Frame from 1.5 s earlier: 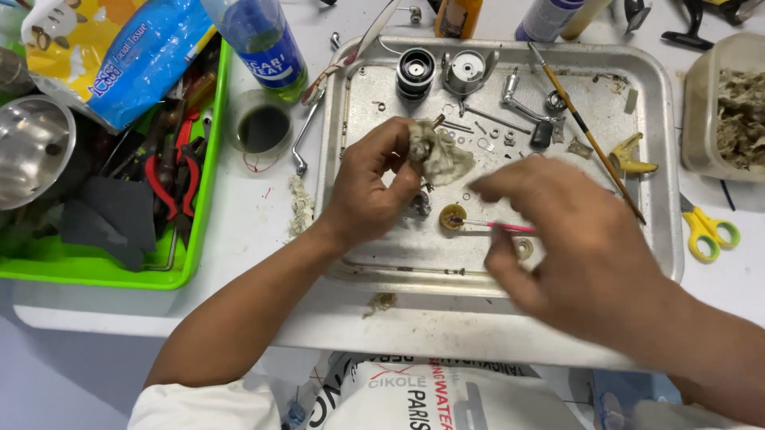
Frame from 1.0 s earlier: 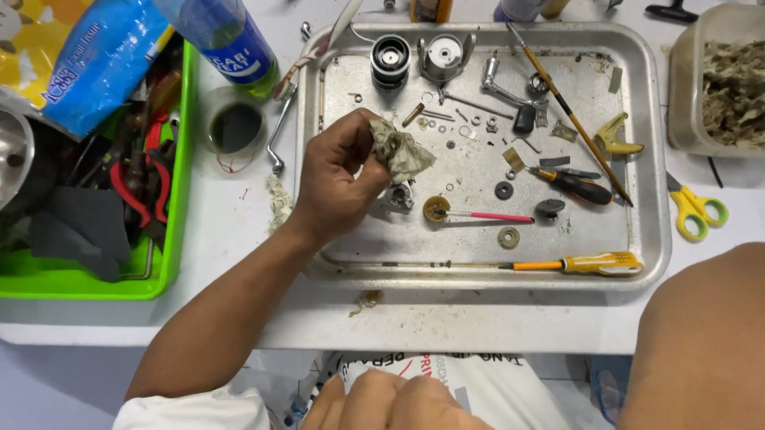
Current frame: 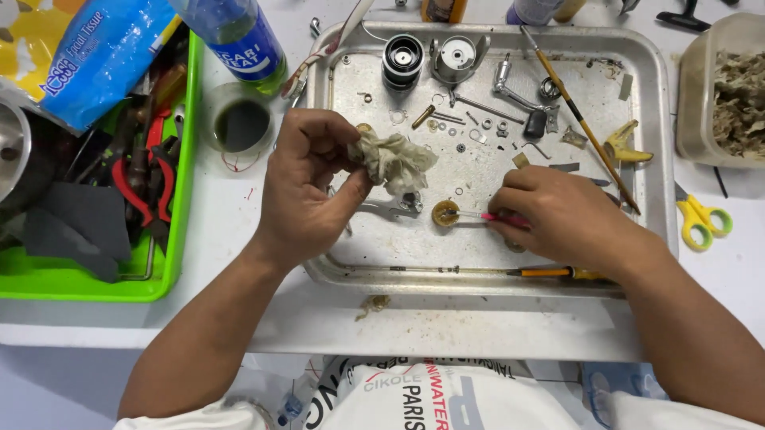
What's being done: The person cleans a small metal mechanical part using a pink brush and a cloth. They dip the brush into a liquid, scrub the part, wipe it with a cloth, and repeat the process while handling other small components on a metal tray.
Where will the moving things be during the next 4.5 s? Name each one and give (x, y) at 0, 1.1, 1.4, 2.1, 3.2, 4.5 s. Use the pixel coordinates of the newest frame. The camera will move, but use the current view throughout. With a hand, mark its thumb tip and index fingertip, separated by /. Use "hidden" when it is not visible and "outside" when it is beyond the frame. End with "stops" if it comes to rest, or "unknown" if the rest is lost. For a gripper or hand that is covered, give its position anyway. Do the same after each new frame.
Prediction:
black and orange screwdriver: hidden hidden (571, 184) (596, 185) (498, 236) (488, 235)
left hand: (366, 173)/(346, 137) (371, 172)/(358, 127) stops
right hand: (493, 225)/(495, 215) (530, 202)/(548, 184) (572, 192)/(588, 188) (584, 196)/(596, 182) (482, 237)/(486, 221) (471, 235)/(475, 220)

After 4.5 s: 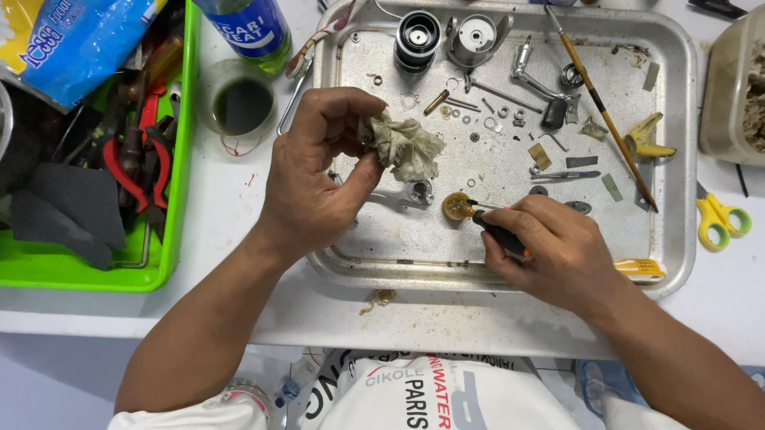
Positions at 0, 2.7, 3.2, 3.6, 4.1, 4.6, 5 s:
crumpled stained cloth: (404, 146) (390, 142) stops
black and orange screwdriver: (500, 232) (744, 153) (518, 207) (509, 207) (520, 200) (511, 203) (517, 198)
left hand: (375, 157)/(374, 110) (370, 146)/(364, 97) (362, 151)/(357, 100) (360, 157)/(361, 101) stops
right hand: (483, 231)/(489, 216) (746, 173)/(716, 187) (504, 213)/(507, 198) (491, 215)/(492, 199) (509, 204)/(511, 193) (497, 204)/(498, 196) (506, 198)/(508, 192)

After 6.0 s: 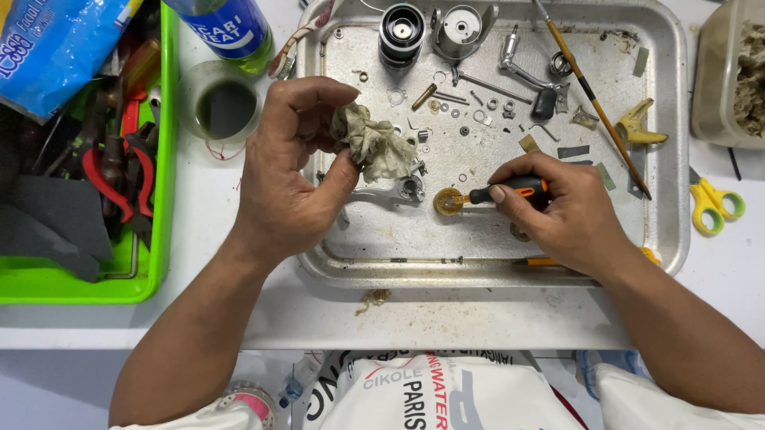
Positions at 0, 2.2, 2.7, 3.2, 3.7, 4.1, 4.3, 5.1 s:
crumpled stained cloth: (377, 145) (373, 141) (372, 140) (372, 140) (376, 151) (375, 195) (381, 208) (249, 240)
black and orange screwdriver: (504, 191) hidden hidden outside (670, 153) (583, 188) (533, 209) (342, 223)
left hand: (347, 157)/(344, 98) (354, 147)/(342, 96) (353, 145)/(342, 93) (356, 144)/(340, 95) (362, 153)/(359, 107) (362, 195)/(374, 192) (375, 223)/(389, 205) (275, 237)/(270, 230)

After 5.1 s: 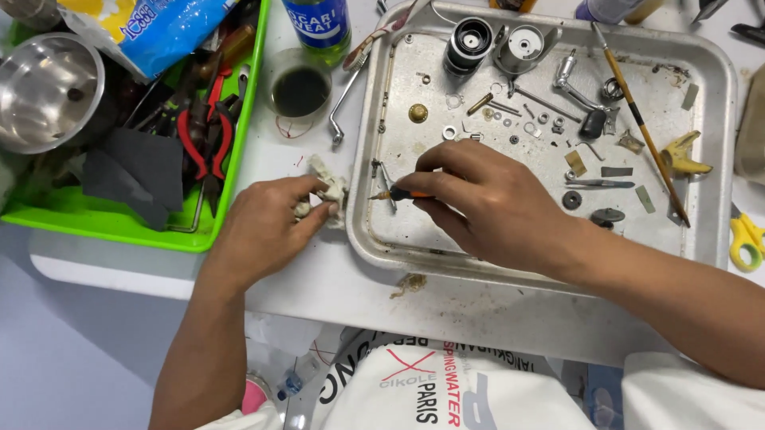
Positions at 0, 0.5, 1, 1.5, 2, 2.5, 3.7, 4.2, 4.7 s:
crumpled stained cloth: (306, 208) (339, 232) (384, 265) (419, 251) (428, 256) (403, 221) (522, 203) (502, 177) (364, 84)
black and orange screwdriver: (409, 192) (487, 240) (545, 268) (572, 262) (584, 260) (582, 239) (701, 237) stops
small brownish scrap: (410, 283) (422, 268) (438, 249) (473, 242) (477, 246) (452, 207) (561, 216) hidden hidden
left hand: (330, 209)/(325, 203) (415, 295)/(418, 282) (431, 266)/(429, 262) (471, 260)/(467, 251) (475, 263)/(472, 234) (453, 226)/(445, 195) (567, 224)/(561, 185) (546, 186)/(536, 159) (377, 89)/(377, 54)
right hand: (415, 198)/(402, 183) (491, 244)/(484, 226) (539, 269)/(527, 247) (550, 265)/(539, 240) (562, 266)/(554, 237) (566, 253)/(561, 225) (666, 235)/(685, 208) outside unknown

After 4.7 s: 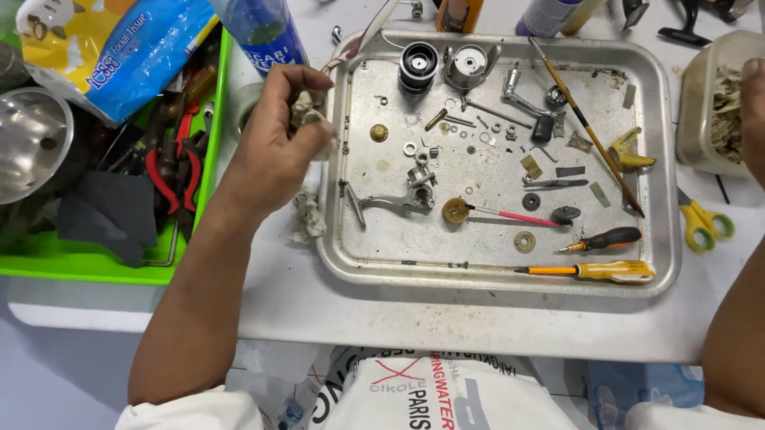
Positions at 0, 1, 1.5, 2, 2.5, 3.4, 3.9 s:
crumpled stained cloth: (308, 115) (280, 182) (276, 177) (288, 174) stops
dark round gear with metal shaft: (564, 215) (565, 202) (581, 192) (556, 164) (494, 185) (457, 160) (457, 165)
left hand: (324, 118)/(322, 86) (299, 197)/(292, 176) (299, 190)/(291, 152) (353, 188)/(342, 150) (473, 210)/(475, 169) (452, 208)/(434, 176) (453, 208)/(440, 174)

